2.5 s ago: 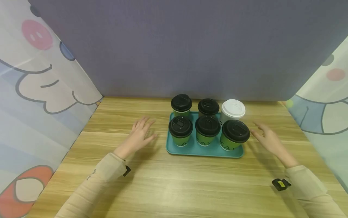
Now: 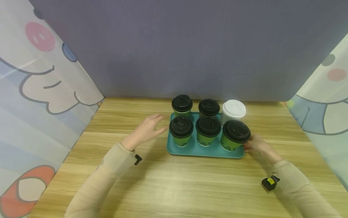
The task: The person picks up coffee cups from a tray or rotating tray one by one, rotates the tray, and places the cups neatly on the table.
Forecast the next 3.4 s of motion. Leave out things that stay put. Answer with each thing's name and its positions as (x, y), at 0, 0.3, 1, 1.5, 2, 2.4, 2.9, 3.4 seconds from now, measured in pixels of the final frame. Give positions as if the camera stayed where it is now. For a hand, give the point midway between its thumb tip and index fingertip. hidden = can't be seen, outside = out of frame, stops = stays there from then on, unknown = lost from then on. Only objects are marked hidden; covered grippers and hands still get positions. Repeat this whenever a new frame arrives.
green paper cup with black lid: (181, 131) (181, 131) (181, 131) (182, 132) (182, 132) (181, 130) (178, 126) (164, 116)
left hand: (167, 123) (175, 122) (190, 127) (191, 131) (191, 131) (191, 130) (185, 124) (171, 114)

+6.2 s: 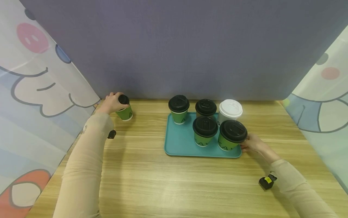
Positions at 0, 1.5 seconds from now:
left hand: (122, 99) (129, 91)

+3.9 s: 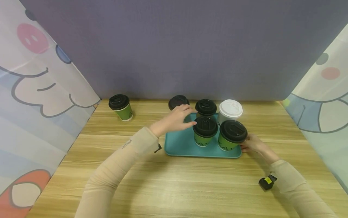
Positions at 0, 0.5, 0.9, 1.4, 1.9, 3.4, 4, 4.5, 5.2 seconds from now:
green paper cup with black lid: (204, 131) (204, 131) (204, 131) (205, 131) (205, 131) (191, 128) (177, 124) (167, 122) (154, 115)
left hand: (197, 118) (207, 125) (212, 128) (214, 130) (215, 131) (198, 126) (183, 121) (170, 118) (157, 110)

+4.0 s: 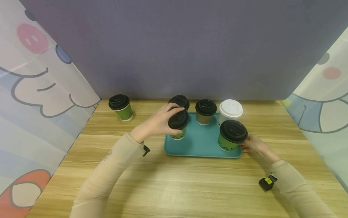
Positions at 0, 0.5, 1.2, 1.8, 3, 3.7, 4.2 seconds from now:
green paper cup with black lid: (177, 124) (167, 122) (154, 115) (153, 111) (151, 107) stops
left hand: (183, 121) (170, 119) (157, 110) (155, 105) (154, 100) stops

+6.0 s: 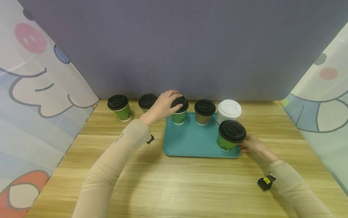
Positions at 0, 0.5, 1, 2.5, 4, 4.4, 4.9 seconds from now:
green paper cup with black lid: (230, 136) (230, 136) (230, 136) (230, 135) (230, 135) (226, 136) (218, 133)
left hand: (182, 100) (200, 106) (216, 114) (247, 135) (246, 140) (242, 140) (234, 138)

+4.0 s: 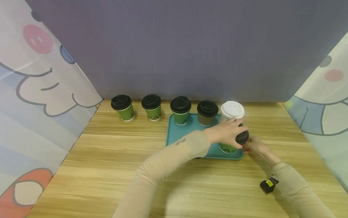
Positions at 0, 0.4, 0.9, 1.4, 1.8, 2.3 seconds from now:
green paper cup with black lid: (233, 137) (229, 137) (221, 135) (207, 130) (195, 129) (177, 126)
left hand: (249, 142) (245, 141) (237, 139) (221, 133) (208, 131) (186, 125)

